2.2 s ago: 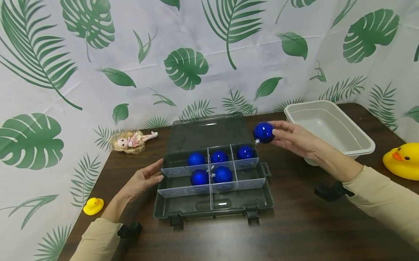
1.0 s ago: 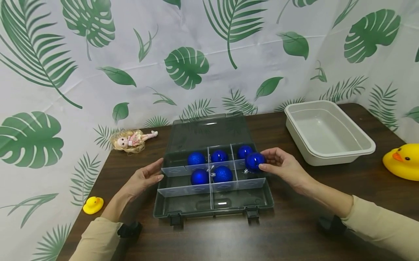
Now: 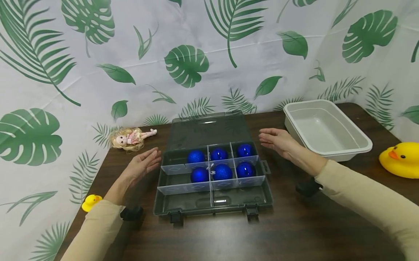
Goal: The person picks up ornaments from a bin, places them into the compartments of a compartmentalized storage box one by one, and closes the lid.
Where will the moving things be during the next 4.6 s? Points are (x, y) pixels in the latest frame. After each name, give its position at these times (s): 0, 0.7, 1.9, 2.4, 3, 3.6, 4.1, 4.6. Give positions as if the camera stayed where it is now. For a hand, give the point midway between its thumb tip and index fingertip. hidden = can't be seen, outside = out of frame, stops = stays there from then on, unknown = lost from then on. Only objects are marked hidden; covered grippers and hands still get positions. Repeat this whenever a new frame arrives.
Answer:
translucent gray storage box with hinged lid: (212, 172) (212, 171) (212, 157) (212, 153) (213, 158) stops
left hand: (159, 151) (168, 140) (162, 118) (160, 120) (157, 153) (165, 165) (167, 169) (168, 171)
right hand: (262, 134) (251, 130) (254, 108) (258, 106) (267, 136) (264, 155) (263, 158) (263, 159)

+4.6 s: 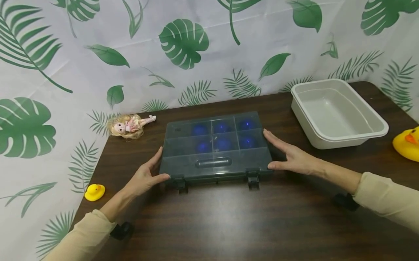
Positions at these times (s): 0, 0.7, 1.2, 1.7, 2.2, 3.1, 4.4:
left hand: (169, 161) (189, 147) (248, 155) (251, 160) (251, 164) stops
right hand: (268, 148) (267, 146) (267, 147) (267, 146) (268, 146) (261, 181) (254, 177)

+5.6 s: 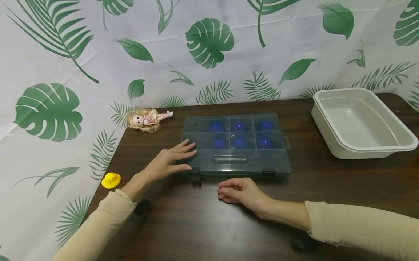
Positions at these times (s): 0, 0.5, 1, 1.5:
right hand: (223, 189) (206, 184) (200, 182) (196, 176)

